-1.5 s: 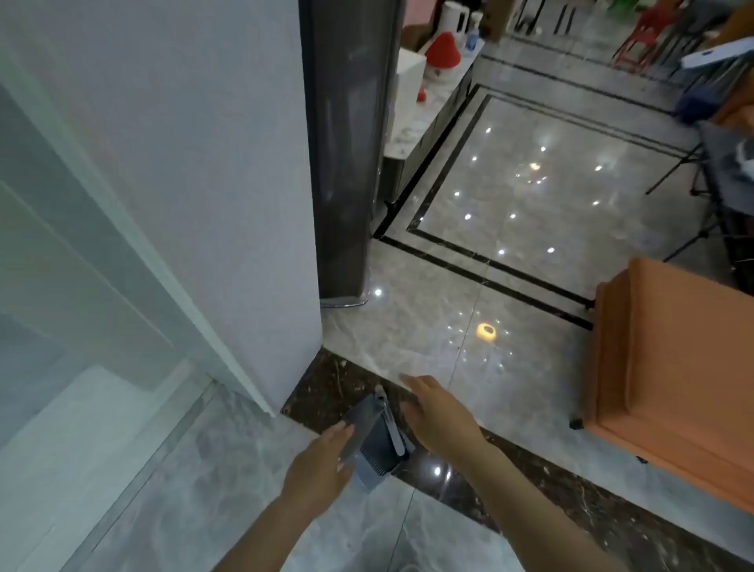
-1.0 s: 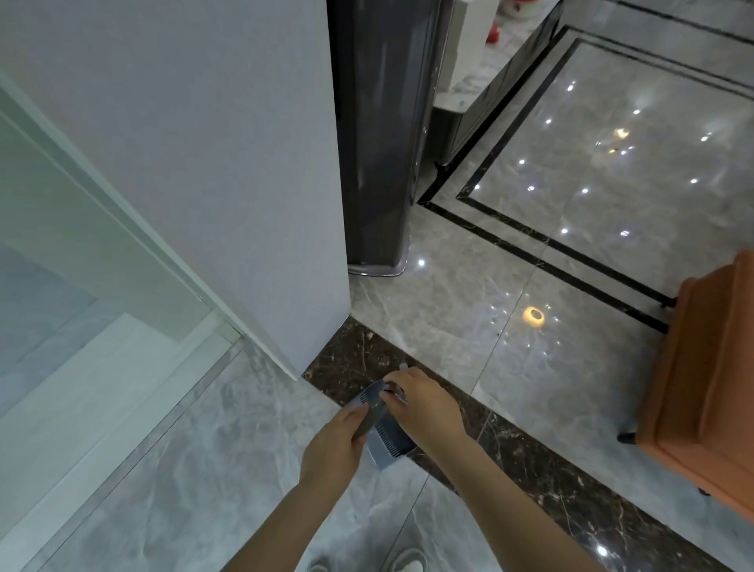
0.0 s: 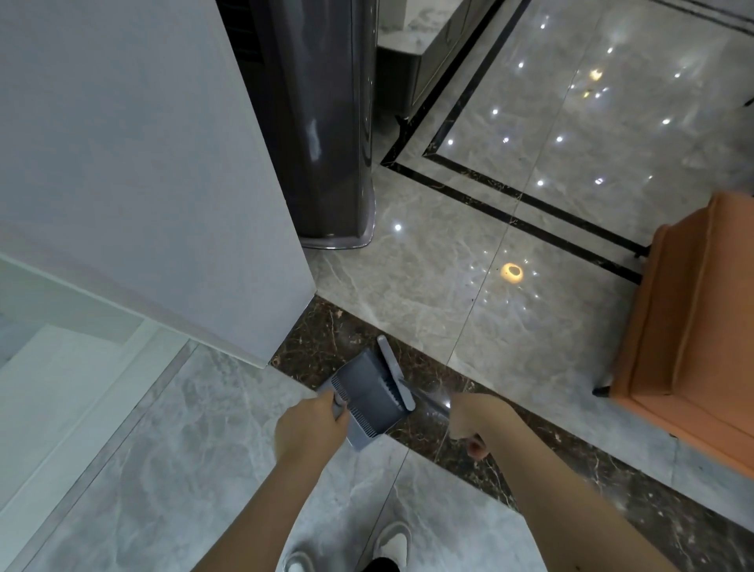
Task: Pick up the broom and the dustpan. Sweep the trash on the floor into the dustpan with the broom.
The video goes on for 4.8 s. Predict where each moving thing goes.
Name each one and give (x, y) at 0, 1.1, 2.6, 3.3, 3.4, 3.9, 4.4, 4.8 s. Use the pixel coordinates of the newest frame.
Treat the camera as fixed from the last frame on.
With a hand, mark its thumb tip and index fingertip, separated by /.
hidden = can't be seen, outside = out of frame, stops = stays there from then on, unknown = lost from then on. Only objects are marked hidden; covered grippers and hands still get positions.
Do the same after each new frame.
gray long-handled dustpan: (365, 397) (366, 431) (530, 462) (508, 324) (505, 304) (499, 256) (491, 251) (489, 257)
gray broom: (415, 392) (451, 416) (740, 466) (631, 287) (618, 277) (586, 242) (543, 261) (546, 259)
left hand: (342, 397)/(332, 409) (325, 428)/(311, 428) (507, 402)/(475, 391) (476, 294)/(463, 305) (476, 279)/(460, 288) (473, 226)/(460, 233) (473, 242)/(459, 245) (473, 244)/(458, 248)
right hand: (458, 427)/(457, 413) (484, 496)/(479, 473) outside (667, 348)/(664, 345) (652, 326)/(646, 323) (614, 280)/(602, 283) (591, 292)/(581, 299) (615, 287)/(597, 287)

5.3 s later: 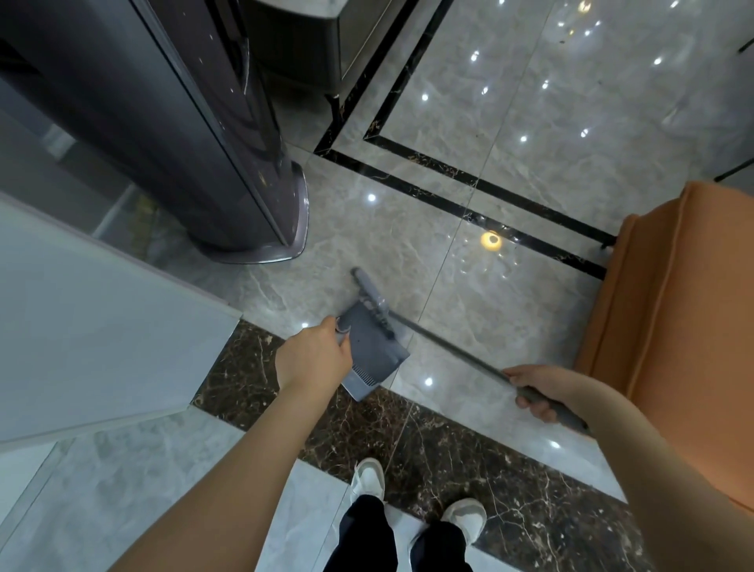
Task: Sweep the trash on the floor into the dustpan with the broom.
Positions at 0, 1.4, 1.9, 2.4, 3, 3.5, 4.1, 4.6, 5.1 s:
gray long-handled dustpan: (371, 351) (409, 318) (518, 191) (575, 85) outside outside outside outside outside
gray broom: (438, 341) (536, 255) (683, 135) (702, 79) (641, 2) (611, 15) (574, 1) (524, 2) (514, 6)
left hand: (343, 326)/(331, 324) (383, 272)/(367, 269) (491, 109)/(473, 118) outside/(494, 23) outside outside outside outside outside
right hand: (515, 384)/(500, 376) (617, 297)/(601, 306) (747, 163)/(736, 172) (750, 88)/outside (672, 29)/(672, 26) (634, 31)/(619, 40) (592, 18)/(579, 21) (552, 17)/(539, 22) (541, 12)/(525, 25)

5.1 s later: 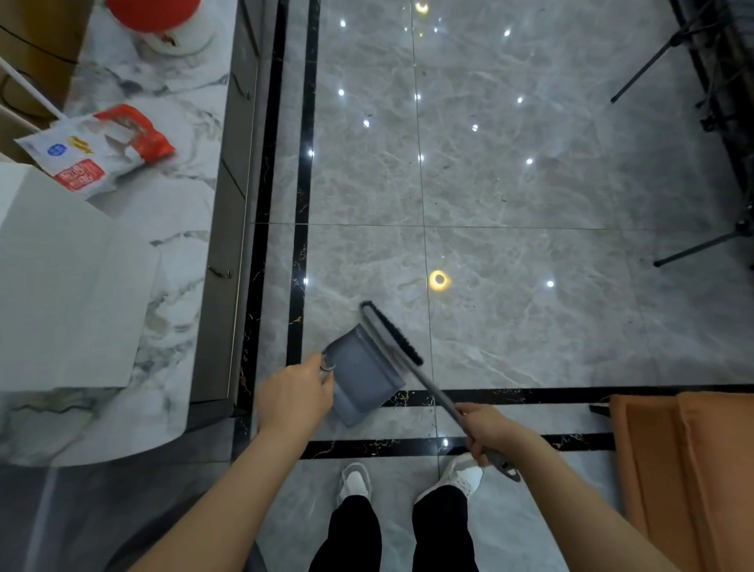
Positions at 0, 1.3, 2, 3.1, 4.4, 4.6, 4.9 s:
gray long-handled dustpan: (359, 375) (430, 340) (501, 286) (536, 297) outside outside outside
gray broom: (424, 381) (546, 330) (537, 309) (611, 311) outside outside outside
left hand: (326, 364)/(318, 361) (392, 325)/(383, 328) (471, 262)/(460, 260) (494, 284)/(478, 282) (744, 237)/(715, 238) outside/(732, 235) (745, 227)/(728, 227)
right hand: (471, 419)/(449, 404) (586, 382)/(570, 368) (602, 350)/(580, 345) (670, 366)/(644, 356) outside outside outside

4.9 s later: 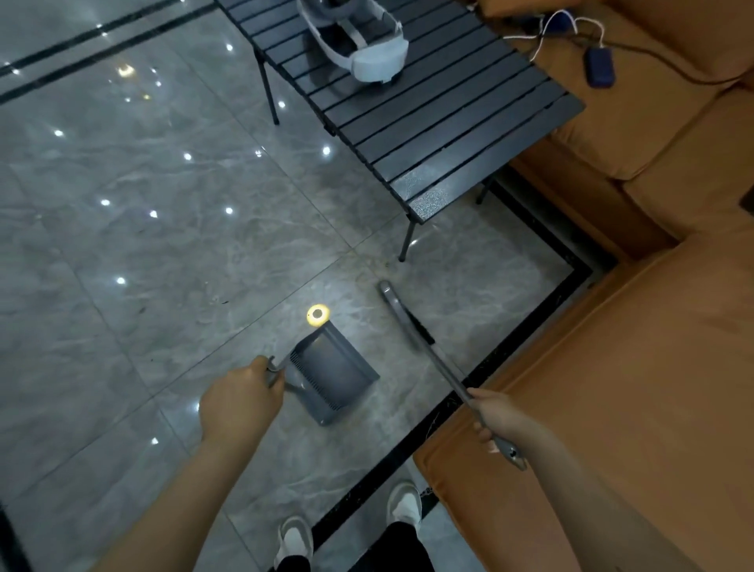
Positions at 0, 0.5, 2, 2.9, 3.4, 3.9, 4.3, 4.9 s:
gray long-handled dustpan: (330, 373) (326, 372) (137, 461) outside outside outside outside outside
gray broom: (437, 361) (435, 343) (318, 351) (162, 414) (115, 473) (127, 441) (123, 437) (180, 479)
left hand: (276, 373)/(261, 383) (279, 378)/(266, 388) (67, 495)/(66, 495) outside outside outside outside outside
right hand: (472, 400)/(468, 389) (483, 385)/(473, 372) (366, 389)/(363, 380) (219, 423)/(223, 416) (171, 470)/(171, 466) (175, 449)/(178, 438) (182, 454)/(187, 442) (222, 492)/(220, 483)

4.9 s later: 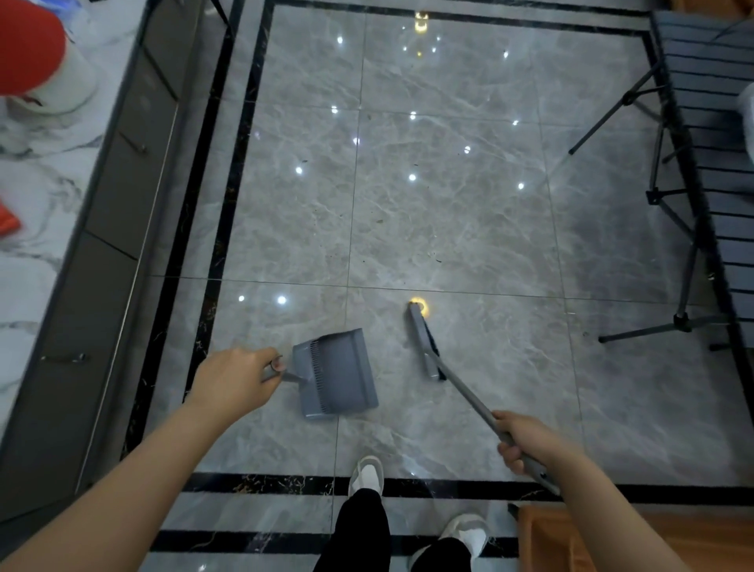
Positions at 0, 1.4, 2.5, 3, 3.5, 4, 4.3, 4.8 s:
gray long-handled dustpan: (332, 374) (275, 382) (240, 295) (205, 272) (173, 283) (164, 256) (197, 235) (226, 232)
gray broom: (459, 387) (369, 328) (393, 207) (344, 210) (274, 222) (351, 207) (401, 216) (368, 233)
left hand: (275, 373)/(268, 372) (267, 461)/(255, 446) (195, 336)/(188, 342) (181, 324)/(169, 322) (180, 347)/(158, 344) (136, 276)/(136, 275) (138, 243)/(134, 244) (147, 214)/(139, 218)
right hand: (503, 427)/(485, 415) (434, 344)/(423, 339) (435, 223)/(425, 226) (392, 221)/(386, 223) (315, 226)/(313, 227) (384, 222)/(381, 222) (425, 237)/(418, 239) (402, 246)/(389, 245)

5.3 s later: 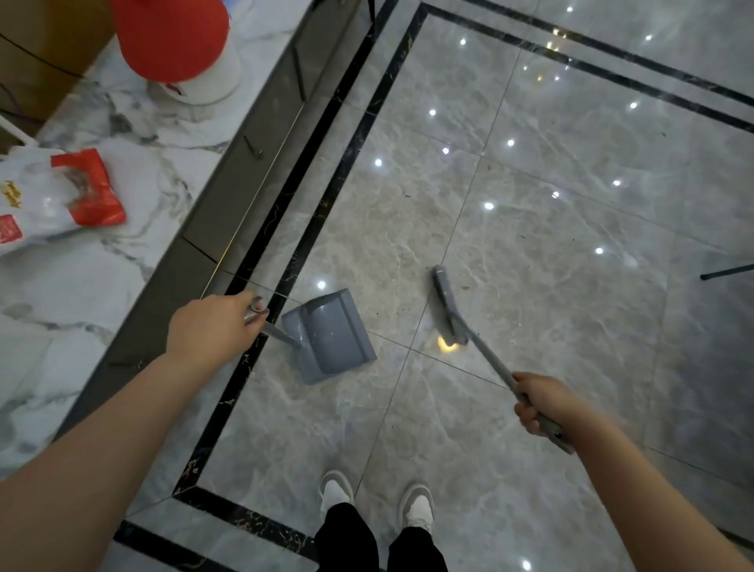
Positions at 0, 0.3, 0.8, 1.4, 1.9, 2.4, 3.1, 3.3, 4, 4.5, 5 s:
gray long-handled dustpan: (326, 336) (323, 334) (319, 339) (381, 354) (461, 360) (467, 361) (452, 359) (424, 353) (337, 325) (326, 331) (324, 347)
gray broom: (483, 350) (408, 354) (397, 364) (565, 349) (581, 375) (584, 361) (556, 338) (529, 327) (419, 322) (405, 336) (432, 330)
left hand: (261, 306)/(252, 301) (264, 303)/(255, 299) (261, 306)/(252, 300) (310, 328)/(301, 324) (421, 349)/(408, 345) (419, 347)/(408, 339) (417, 350)/(404, 343) (369, 352)/(358, 351) (289, 317)/(277, 317) (283, 318)/(275, 314) (274, 330)/(266, 321)
right hand: (523, 390)/(506, 374) (465, 392)/(451, 380) (446, 398)/(430, 381) (598, 404)/(582, 384) (619, 421)/(595, 402) (647, 412)/(619, 392) (623, 387)/(600, 372) (575, 366)/(558, 352) (482, 345)/(466, 338) (453, 359)/(438, 346) (499, 371)/(483, 358)

